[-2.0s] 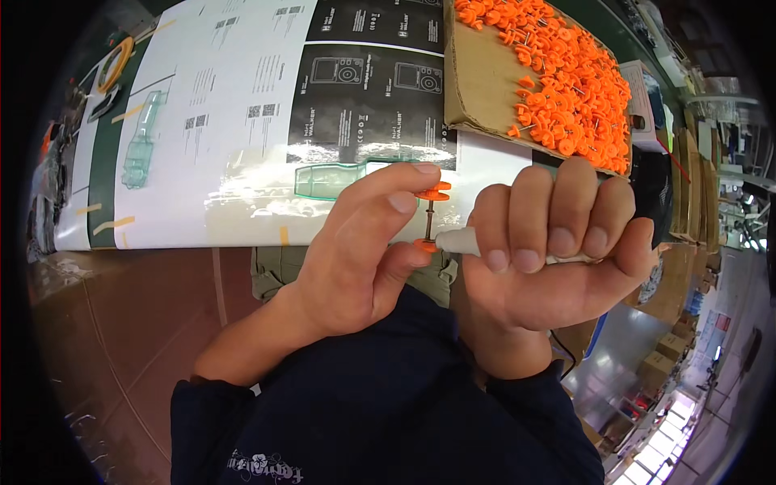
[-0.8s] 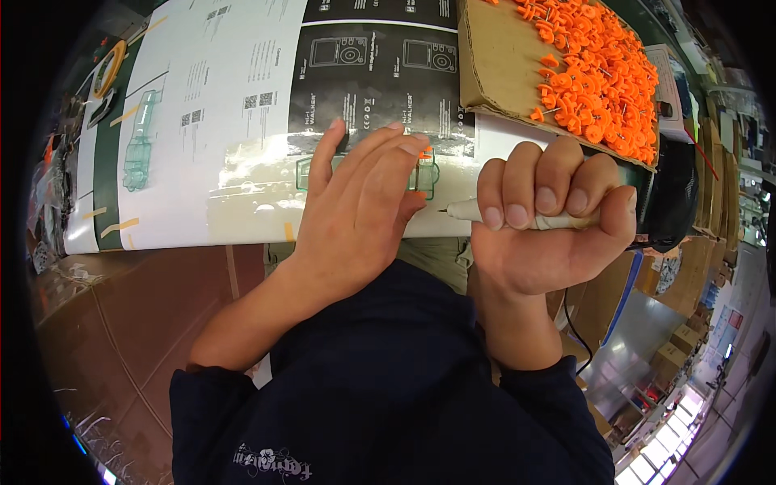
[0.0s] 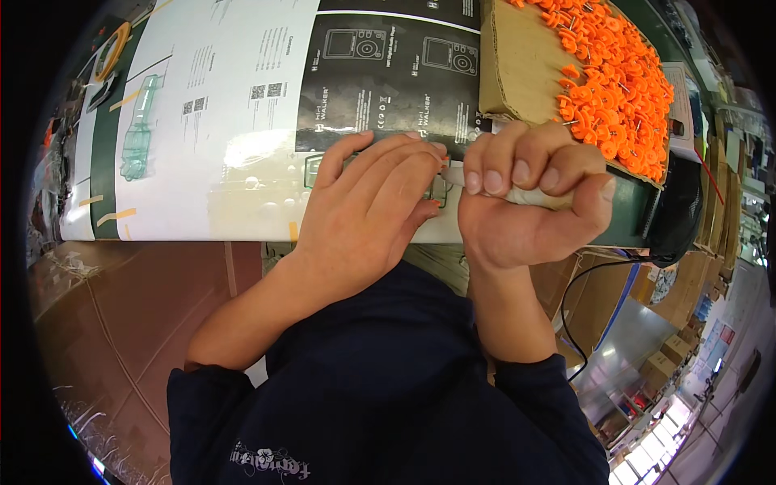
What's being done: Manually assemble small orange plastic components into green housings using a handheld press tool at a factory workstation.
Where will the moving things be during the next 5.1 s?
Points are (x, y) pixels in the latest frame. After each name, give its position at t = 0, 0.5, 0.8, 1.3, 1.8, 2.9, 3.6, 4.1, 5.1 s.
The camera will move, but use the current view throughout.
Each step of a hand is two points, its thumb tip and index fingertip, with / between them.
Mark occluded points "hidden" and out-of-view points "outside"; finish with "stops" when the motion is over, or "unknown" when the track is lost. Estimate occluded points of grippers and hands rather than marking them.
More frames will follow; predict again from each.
white handheld press tool: (514, 202) (503, 178) (488, 179) (509, 194) (509, 194) (485, 163) (506, 215) (521, 189) (533, 219)
clear green plastic housing: (376, 176) (365, 176) (364, 168) (364, 168) (362, 174) (361, 170) (365, 166) (369, 162) outside
orange gear and axle piece: (439, 181) (425, 180) (423, 175) (424, 174) (423, 177) (420, 176) (426, 169) (430, 170) outside
left hand: (423, 203)/(436, 161) (418, 202)/(431, 148) (417, 203)/(430, 149) (422, 204)/(436, 151) (416, 199)/(432, 151) (417, 203)/(430, 153) (426, 198)/(433, 158) (419, 217)/(434, 176) (147, 164)/(124, 133)

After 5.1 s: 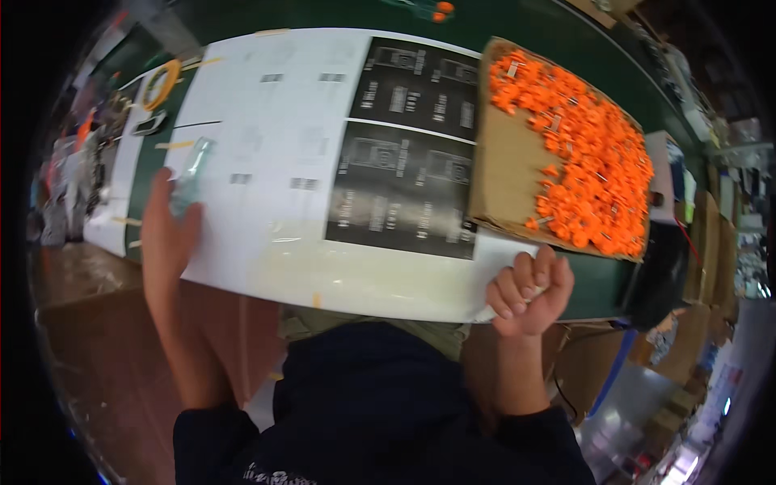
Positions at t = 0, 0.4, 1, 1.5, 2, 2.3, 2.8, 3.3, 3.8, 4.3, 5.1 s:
white handheld press tool: (512, 302) (570, 277) (553, 158) (572, 204) (528, 267) (513, 290) (533, 308) (529, 313) (510, 315) (501, 274) (477, 255)
clear green plastic housing: (190, 177) (339, 214) (398, 261) (396, 271) (396, 271) (396, 271) (396, 271) (396, 271) (396, 271) (394, 266) (388, 259)
orange gear and axle piece: hidden hidden hidden (518, 209) (463, 271) (449, 297) (452, 319) (448, 315) (439, 283) (433, 272) (429, 262)
left hand: (191, 210)/(172, 174) (299, 223)/(300, 187) (393, 295)/(414, 267) (376, 280)/(340, 198) (410, 290)/(429, 227) (430, 304)/(457, 255) (438, 321)/(455, 271) (436, 321)/(453, 271) (425, 283)/(447, 251) (423, 277)/(441, 242) (428, 275)/(438, 238)
right hand: (558, 255)/(543, 281) (601, 231)/(581, 250) (545, 169)/(551, 164) (531, 196)/(532, 186) (478, 250)/(481, 233) (468, 265)/(470, 248) (645, 299)/(588, 340) (636, 299)/(580, 342) (604, 282)/(562, 320) (582, 242)/(536, 277) (537, 200)/(511, 248)

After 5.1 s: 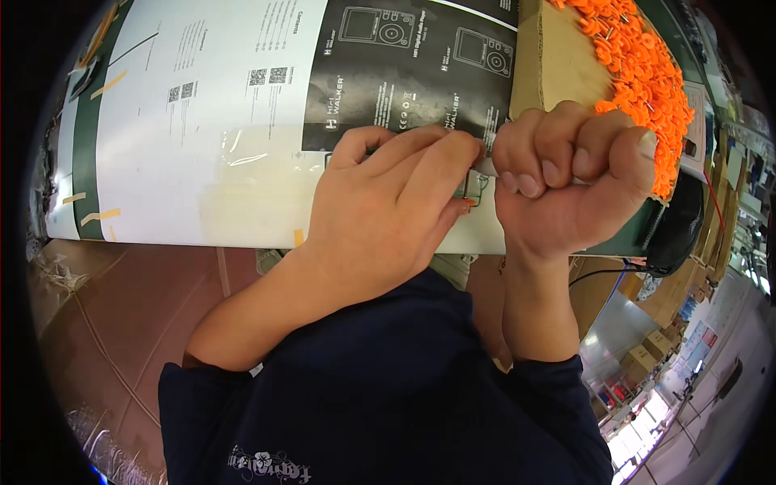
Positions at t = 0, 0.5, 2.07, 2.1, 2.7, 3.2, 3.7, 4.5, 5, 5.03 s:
white handheld press tool: (533, 173) (549, 212) (508, 198) (506, 203) (540, 222) (614, 268) (688, 185) outside (661, 104) (674, 112)
clear green plastic housing: (406, 176) (404, 170) (400, 152) (398, 156) outside outside stops
orange gear and axle piece: (468, 179) (465, 171) (437, 156) (435, 159) outside outside stops
cardboard tray of orange parts: (600, 85) (600, 85) (600, 85) (600, 85) (600, 85) (600, 85) (600, 85) (604, 71) (584, 48) (584, 48)
left hand: (449, 192)/(470, 143) (449, 195)/(468, 155) (412, 194)/(442, 139) (412, 193)/(440, 138) outside outside (229, 209)/(220, 174) (490, 206)/(514, 143) (503, 213)/(532, 149) (503, 213)/(532, 149)
right hand: (621, 115)/(584, 171) (644, 194)/(596, 230) (469, 197)/(480, 155) (474, 195)/(484, 154) (513, 215)/(517, 185) (597, 252)/(605, 240) (686, 167)/(696, 168) outside (658, 93)/(667, 92) (674, 103)/(683, 103)

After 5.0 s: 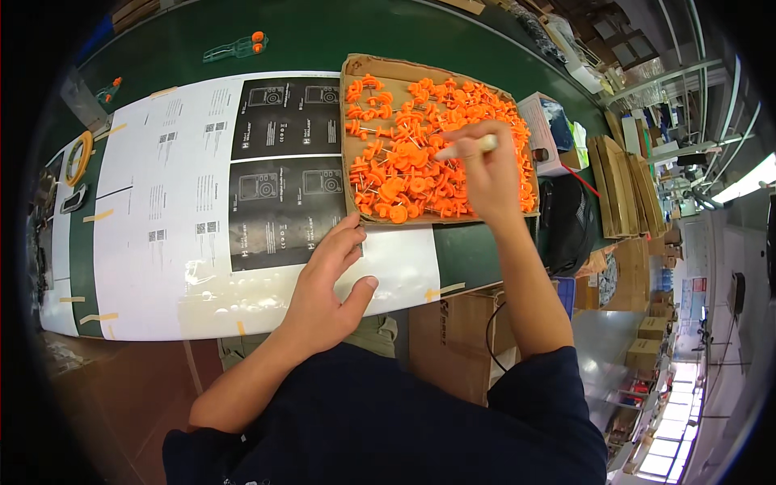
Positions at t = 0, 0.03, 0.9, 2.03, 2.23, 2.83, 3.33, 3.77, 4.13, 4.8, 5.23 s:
white handheld press tool: (467, 148) (480, 146) (476, 209) hidden hidden hidden hidden hidden hidden (468, 215) (468, 215)
bunch of clear green housings: hidden hidden hidden hidden hidden hidden hidden hidden hidden (62, 278) (187, 90)
left hand: (367, 284)/(368, 235) (367, 284)/(368, 235) (326, 310)/(326, 273) unknown
right hand: (461, 142)/(469, 135) (476, 139)/(485, 134) (462, 213)/(473, 198) unknown

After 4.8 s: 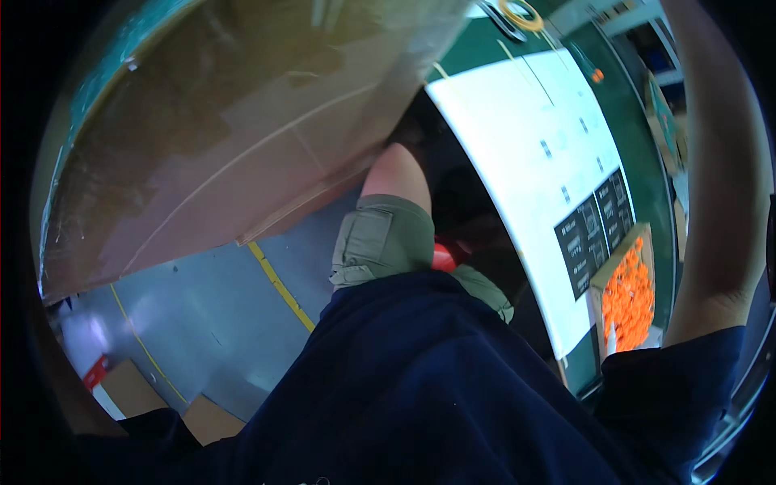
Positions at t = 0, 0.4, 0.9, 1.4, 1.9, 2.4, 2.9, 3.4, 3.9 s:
bunch of clear green housings: (568, 80) (649, 173) (607, 207) (612, 211) (615, 192) stops
bunch of clear green housings: hidden hidden hidden hidden hidden (120, 110) (109, 106) (272, 10) (639, 82)
left hand: outside (653, 155)/(633, 127) (619, 199)/(614, 159) (610, 213)/(608, 193) unknown

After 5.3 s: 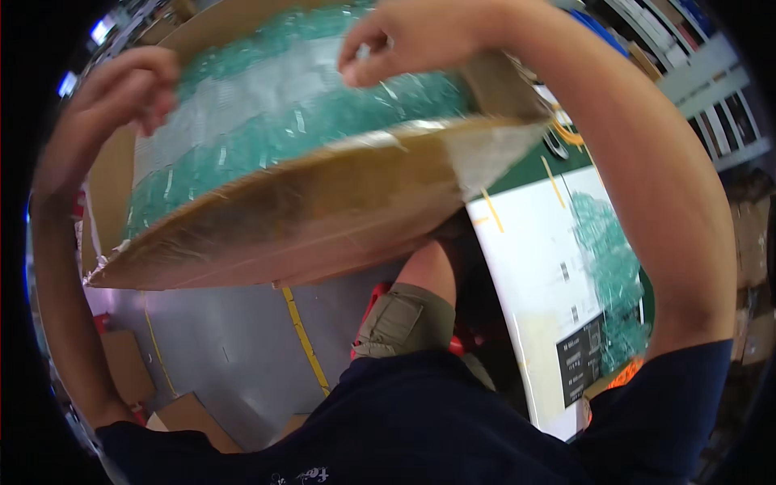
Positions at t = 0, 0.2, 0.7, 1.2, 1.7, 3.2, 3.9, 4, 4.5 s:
bunch of clear green housings: (230, 158) (230, 158) (240, 178) (243, 158) (243, 164) (125, 76) (556, 250) (534, 240) (532, 245)
bunch of clear green housings: (394, 103) (394, 103) (397, 128) (387, 116) (403, 118) (521, 47) (562, 324) (578, 318) (612, 272)
left hand: (132, 100)/(152, 107) (230, 106)/(229, 109) (285, 109)/(286, 113) (267, 104)/(278, 103) (267, 104)/(275, 102) outside (584, 272)/(593, 256) (566, 260)/(573, 243) (565, 248)/(571, 237)
right hand: (333, 79)/(348, 71) (348, 95)/(370, 86) (322, 94)/(356, 92) (320, 93)/(346, 96) (322, 86)/(354, 98) unknown

